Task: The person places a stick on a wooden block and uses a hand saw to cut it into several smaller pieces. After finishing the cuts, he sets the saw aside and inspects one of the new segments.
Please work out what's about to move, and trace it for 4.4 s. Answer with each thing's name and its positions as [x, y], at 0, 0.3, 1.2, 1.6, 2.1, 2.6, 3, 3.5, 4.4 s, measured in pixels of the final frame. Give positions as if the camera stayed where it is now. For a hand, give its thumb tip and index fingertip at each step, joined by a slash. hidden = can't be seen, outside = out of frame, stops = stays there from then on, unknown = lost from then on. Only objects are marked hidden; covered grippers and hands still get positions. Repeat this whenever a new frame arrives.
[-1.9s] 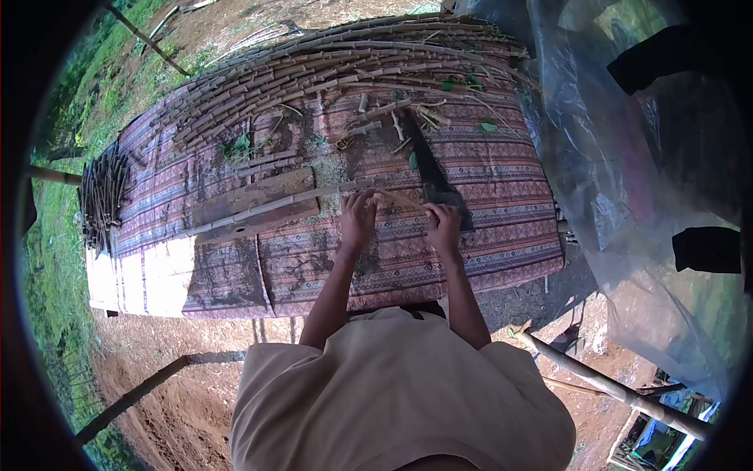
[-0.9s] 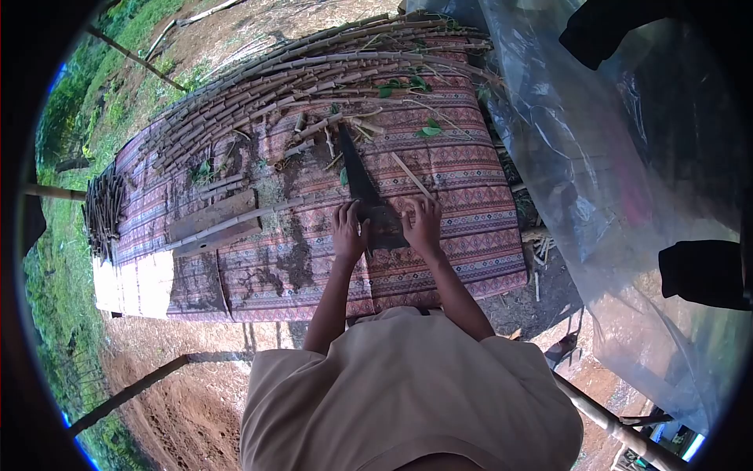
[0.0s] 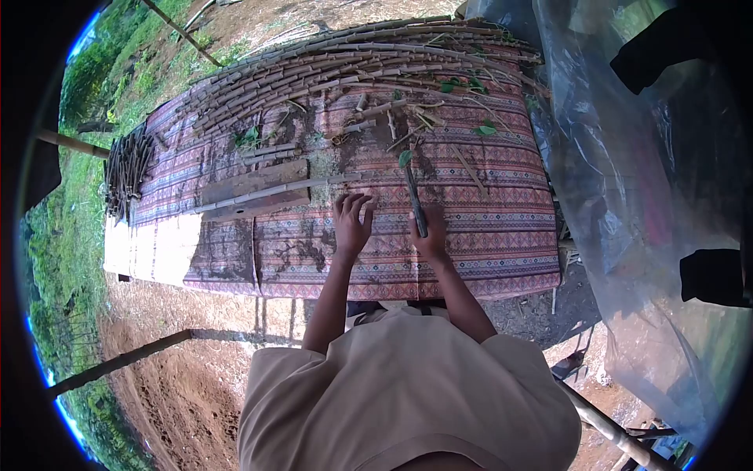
hand saw: [411, 183] [369, 184] [321, 176] [330, 173] [324, 174] [329, 174] [322, 178] [324, 187] [319, 177]
left hand: [368, 208]/[367, 197] [310, 213]/[308, 203] [297, 192]/[298, 181] [312, 184]/[312, 179] [314, 187]/[312, 183] [314, 187]/[314, 181] [310, 182]/[307, 176] [311, 193]/[306, 184] [304, 186]/[304, 180]
right hand: [412, 215]/[419, 216] [366, 215]/[373, 217] [320, 213]/[323, 207] [327, 212]/[332, 211] [323, 214]/[327, 213] [321, 208]/[324, 209] [317, 203]/[322, 205] [322, 220]/[324, 225] [319, 215]/[317, 227]

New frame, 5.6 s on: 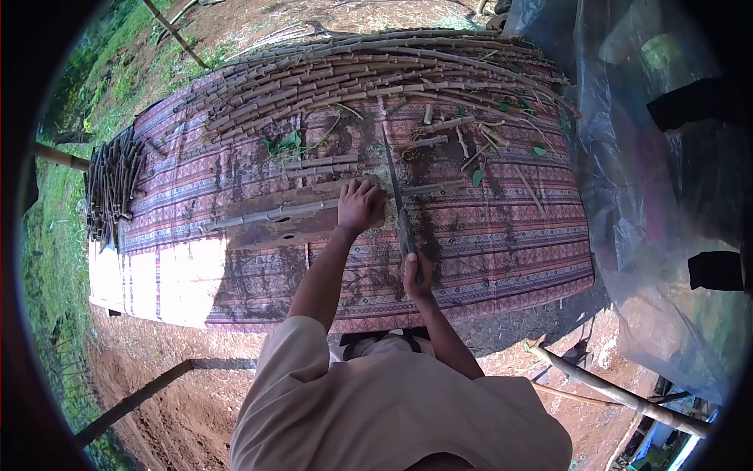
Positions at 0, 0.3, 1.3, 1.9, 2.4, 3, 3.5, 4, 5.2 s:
hand saw: [400, 210] [398, 202] [397, 191] [401, 212] [399, 188] [398, 192] [402, 217] [399, 197] [403, 198]
left hand: [386, 200]/[379, 194] [385, 201]/[378, 195] [385, 198]/[378, 192] [385, 198]/[377, 193] [384, 200]/[378, 194] [384, 201]/[378, 196] [383, 200]/[379, 194] [384, 202]/[379, 196] [377, 184]/[378, 165]
right hand: [410, 250]/[405, 261] [406, 247]/[401, 254] [408, 236]/[403, 242] [406, 251]/[403, 259] [411, 229]/[407, 244] [409, 238]/[406, 253] [411, 262]/[406, 276] [409, 241]/[404, 255] [411, 239]/[408, 253]

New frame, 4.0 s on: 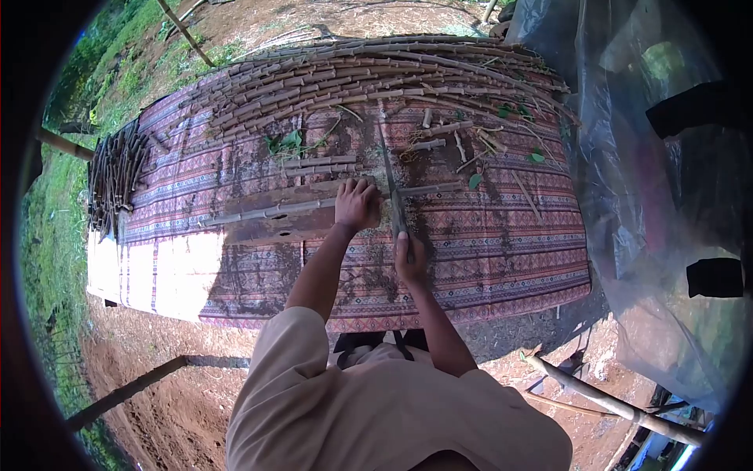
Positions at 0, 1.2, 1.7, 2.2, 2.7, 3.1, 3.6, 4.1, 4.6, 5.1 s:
hand saw: [394, 198] [398, 199] [398, 202] [395, 195] [400, 206] [402, 218] [400, 213] [396, 196] [398, 200] [400, 215]
left hand: [380, 203]/[375, 197] [374, 185]/[376, 166] [372, 190]/[371, 165] [372, 187]/[368, 164] [372, 188]/[369, 166] [372, 185]/[369, 168] [373, 186]/[368, 165] stops
right hand: [403, 242]/[398, 256] [405, 240]/[402, 253] [405, 244]/[402, 257] [402, 233]/[400, 245] [404, 249]/[400, 259] [409, 259]/[405, 268] [406, 253]/[401, 260] [399, 233]/[398, 241] [402, 241]/[400, 251] [404, 255]/[400, 262]

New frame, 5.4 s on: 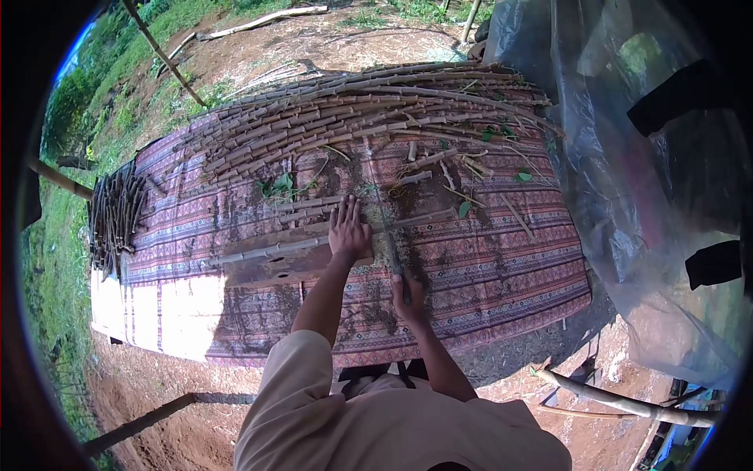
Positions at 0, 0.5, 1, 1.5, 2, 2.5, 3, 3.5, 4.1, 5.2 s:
left hand: [364, 225]/[357, 199] [364, 228]/[359, 201] [362, 223]/[357, 199] [370, 240]/[374, 227] [376, 235]/[372, 229] [375, 236]/[368, 227] [376, 232]/[366, 225] stops

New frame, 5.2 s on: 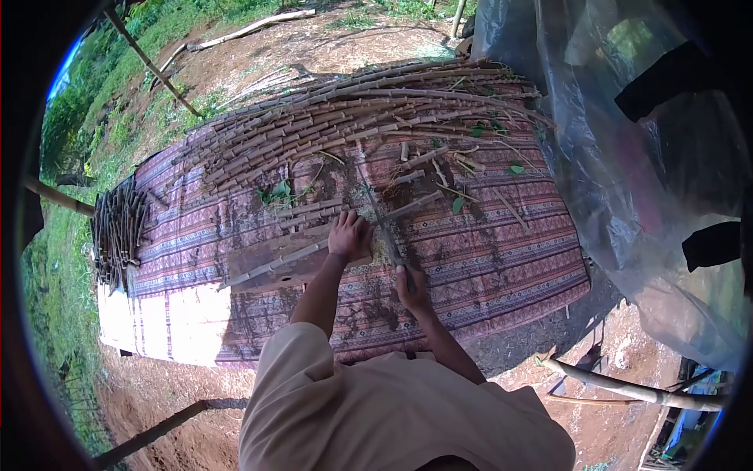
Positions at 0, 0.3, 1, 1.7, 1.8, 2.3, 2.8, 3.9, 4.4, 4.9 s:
hand saw: [386, 233] [383, 229] [392, 253] [382, 232] [381, 225] [380, 227] [379, 228] [380, 226] [380, 228] [381, 232]
right hand: [400, 268]/[399, 280] [397, 266]/[398, 276] [406, 287]/[406, 298] [395, 263]/[396, 275] [393, 255]/[395, 267] [391, 257]/[391, 269] [391, 260]/[391, 268] [391, 257]/[390, 264] [393, 257]/[394, 270] [393, 264]/[393, 271]

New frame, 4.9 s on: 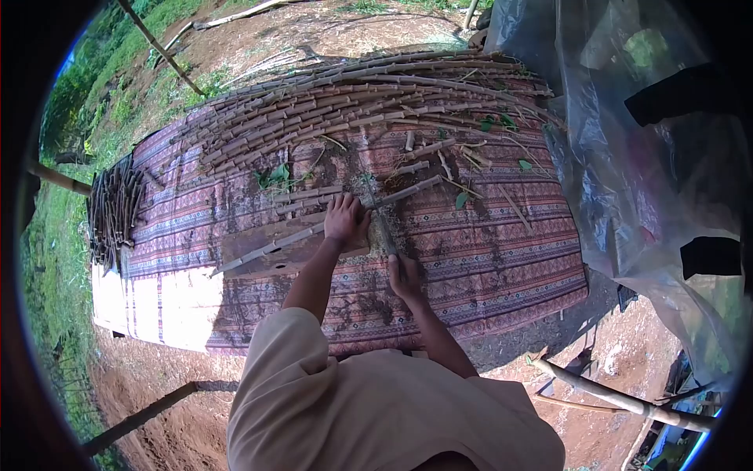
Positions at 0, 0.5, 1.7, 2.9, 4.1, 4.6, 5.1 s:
hand saw: [381, 224] [386, 231] [380, 220] [389, 247] [386, 245] [387, 249] [391, 257]
right hand: [391, 257]/[391, 264] [397, 264]/[397, 273] [392, 254]/[392, 265] [399, 285]/[399, 295] [395, 282]/[394, 290] [397, 288]/[396, 296] [397, 296]/[397, 304]

